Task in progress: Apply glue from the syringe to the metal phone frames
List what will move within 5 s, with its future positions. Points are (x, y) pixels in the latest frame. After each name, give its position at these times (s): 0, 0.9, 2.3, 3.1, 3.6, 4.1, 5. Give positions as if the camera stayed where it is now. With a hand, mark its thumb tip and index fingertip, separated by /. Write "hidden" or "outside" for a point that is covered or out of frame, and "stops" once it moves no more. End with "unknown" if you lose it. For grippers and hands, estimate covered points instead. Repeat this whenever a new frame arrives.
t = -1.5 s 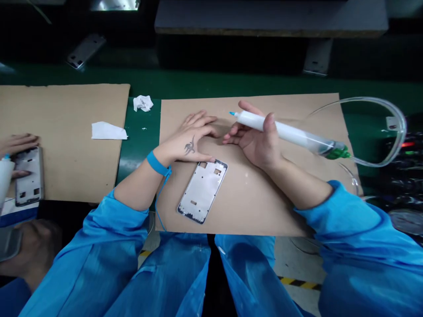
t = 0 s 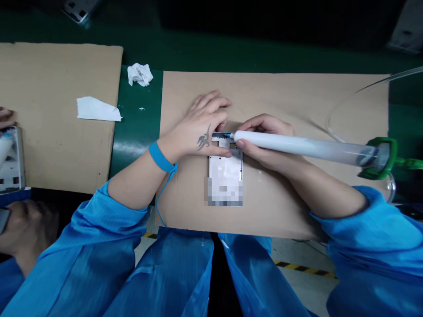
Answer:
white glue syringe with green cap: (311, 148) (310, 147) (316, 140) (318, 139) (317, 139) (312, 142) (297, 171)
left hand: (231, 161)/(219, 136) (231, 160)/(220, 136) (230, 160)/(220, 136) (233, 161)/(222, 137) (232, 160)/(221, 136) (232, 161)/(222, 137) (215, 114)/(214, 95)
right hand: (232, 142)/(238, 134) (231, 143)/(237, 135) (234, 140)/(243, 137) (234, 138)/(245, 135) (236, 137)/(244, 133) (231, 139)/(241, 133) (242, 163)/(238, 131)

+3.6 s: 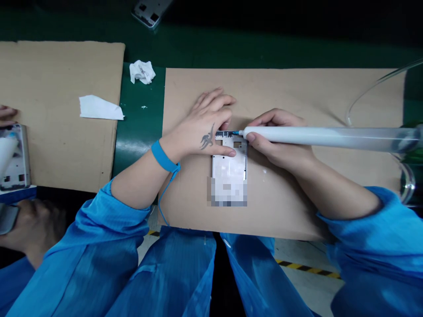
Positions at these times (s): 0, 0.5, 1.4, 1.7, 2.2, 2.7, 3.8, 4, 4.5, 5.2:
white glue syringe with green cap: (327, 137) (321, 140) (306, 171) (281, 140) (224, 80) (224, 42) (271, 153) (281, 166) (363, 127) (322, 146)
metal phone frame: (229, 168) (230, 168) (233, 175) (244, 124) outside stops
metal phone frame: (152, 11) (152, 11) (152, 11) (152, 11) (152, 11) outside (252, 138) (253, 169) (241, 161) (239, 167)
left hand: (236, 159)/(225, 134) (236, 160)/(226, 135) (219, 112)/(217, 92) (212, 108)/(217, 88) (210, 112)/(217, 92) (209, 114)/(216, 93) (194, 115)/(207, 126) (220, 127)/(221, 115) (228, 160)/(240, 117) (242, 159)/(229, 132)
right hand: (240, 135)/(248, 131) (236, 137)/(245, 130) (247, 161)/(243, 129) (247, 116)/(254, 89) (200, 65)/(198, 40) (213, 48)/outside (254, 137)/(254, 115) (247, 147)/(244, 126) (313, 100)/(282, 98) (244, 136)/(251, 129)

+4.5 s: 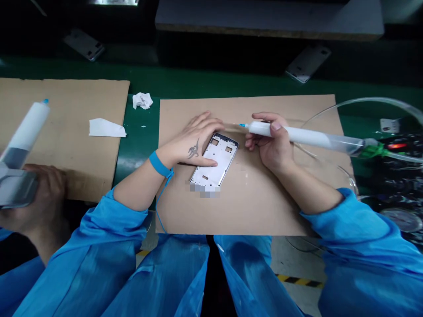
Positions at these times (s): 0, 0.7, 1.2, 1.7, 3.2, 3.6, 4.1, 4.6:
white glue syringe with green cap: (307, 138) (282, 153) (281, 153) (282, 153) (287, 150) (288, 150) stops
metal phone frame: (215, 164) (219, 172) stops
left hand: (216, 168)/(223, 133) (227, 167)/(216, 145) (227, 168)/(216, 145) (226, 168)/(214, 145) stops
right hand: (270, 121)/(252, 119) (226, 148)/(232, 142) (222, 150)/(231, 142) (221, 152)/(231, 144) (222, 151)/(235, 145) (225, 151)/(235, 145) stops

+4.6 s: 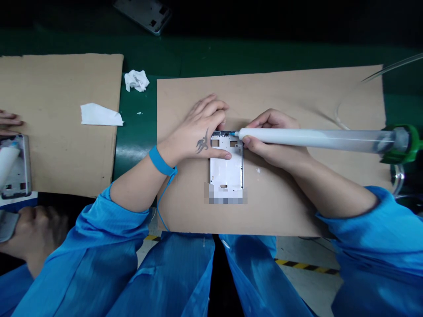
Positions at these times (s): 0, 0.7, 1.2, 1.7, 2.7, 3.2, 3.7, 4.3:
white glue syringe with green cap: (321, 139) (314, 140) (319, 141) (322, 140) (277, 165) (222, 106) (211, 54) (251, 84)
metal phone frame: (227, 167) (227, 166) (227, 166) (227, 166) (227, 149) (394, 28) stops
metal phone frame: (143, 13) (143, 13) (143, 13) (143, 13) (143, 13) (143, 13) outside (229, 35)
left hand: (234, 166)/(222, 135) (236, 164)/(223, 135) (236, 164)/(223, 135) (235, 163)/(224, 134) (209, 113)/(203, 88) (211, 121)/(205, 91) (205, 118)/(201, 94) (215, 136)/(191, 88)
right hand: (235, 139)/(248, 133) (233, 138)/(243, 131) (235, 137)/(248, 130) (236, 140)/(249, 134) (237, 141)/(239, 118) (202, 86)/(197, 71) (201, 50)/(206, 1) (234, 77)/(245, 31)

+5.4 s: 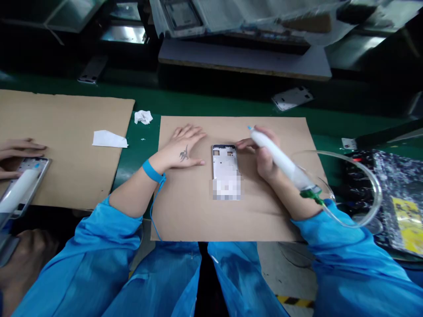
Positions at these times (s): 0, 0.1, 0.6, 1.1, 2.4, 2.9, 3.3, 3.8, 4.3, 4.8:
white glue syringe with green cap: (284, 163) (292, 148) (284, 155) (273, 160) (269, 164) (270, 164) (272, 164) (273, 163) stops
metal phone frame: (225, 172) (225, 172) (219, 179) (217, 182) stops
left hand: (209, 162)/(204, 133) (213, 153)/(208, 134) (218, 179)/(215, 155) (219, 174)/(214, 158) stops
right hand: (261, 149)/(256, 128) (269, 136)/(267, 118) (241, 143)/(242, 136) (222, 159)/(228, 156) (219, 162)/(223, 156) (218, 163)/(224, 157) (218, 164)/(225, 158) (219, 164)/(225, 159) (218, 165)/(227, 158) (219, 163)/(229, 158)

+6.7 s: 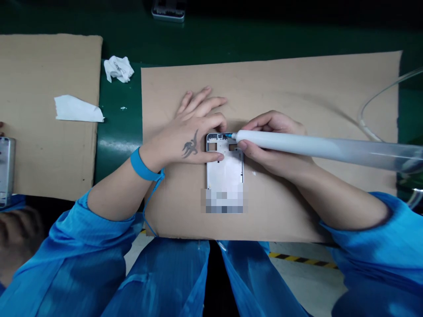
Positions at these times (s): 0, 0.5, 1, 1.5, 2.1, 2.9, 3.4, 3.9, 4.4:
white glue syringe with green cap: (327, 149) (325, 150) (328, 148) (328, 149) (326, 150) (327, 148) (332, 148) (295, 155) (288, 75)
metal phone frame: (225, 173) (225, 172) (224, 173) (225, 173) (224, 172) (225, 174) (224, 174) (242, 136) outside
left hand: (226, 163)/(221, 136) (226, 163)/(221, 136) (225, 163)/(221, 136) (226, 163)/(221, 137) (225, 163)/(220, 137) (227, 164)/(220, 138) (228, 165)/(220, 137) (209, 116)/(208, 89) (213, 143)/(204, 85)
right hand: (229, 145)/(243, 134) (228, 148)/(240, 134) (232, 144)/(246, 135) (228, 150)/(242, 137) (227, 151)/(241, 139) (226, 148)/(241, 136) (233, 143)/(248, 134) (252, 128)/(270, 95) (272, 54)/(295, 9)

